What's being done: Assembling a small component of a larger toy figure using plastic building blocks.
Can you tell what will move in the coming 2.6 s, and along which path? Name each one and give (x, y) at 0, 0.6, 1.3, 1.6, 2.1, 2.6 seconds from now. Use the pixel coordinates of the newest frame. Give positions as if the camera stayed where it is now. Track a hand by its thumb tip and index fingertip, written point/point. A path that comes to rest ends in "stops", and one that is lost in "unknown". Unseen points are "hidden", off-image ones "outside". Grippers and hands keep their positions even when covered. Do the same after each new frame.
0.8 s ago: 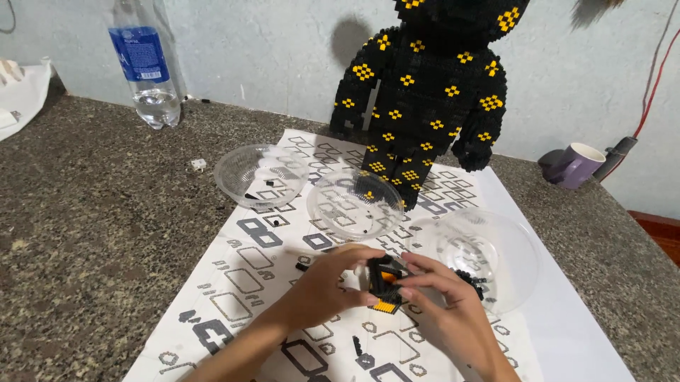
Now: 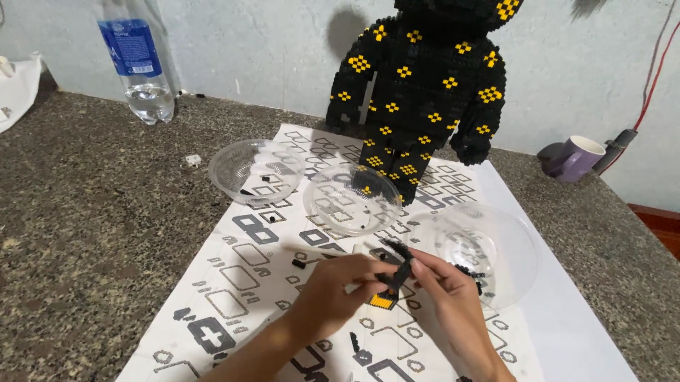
black building-block frame piece: (395, 266) (385, 274) stops
left hand: (381, 284)/(396, 270) (382, 292)/(386, 286) (381, 293)/(387, 285) (371, 301)/(386, 279) (347, 266)/(366, 252) (354, 274)/(372, 257)
right hand: (414, 264)/(403, 249) (416, 300)/(394, 255) (393, 307)/(391, 257) (392, 305)/(391, 258) (389, 297)/(391, 256) (393, 298)/(391, 257)

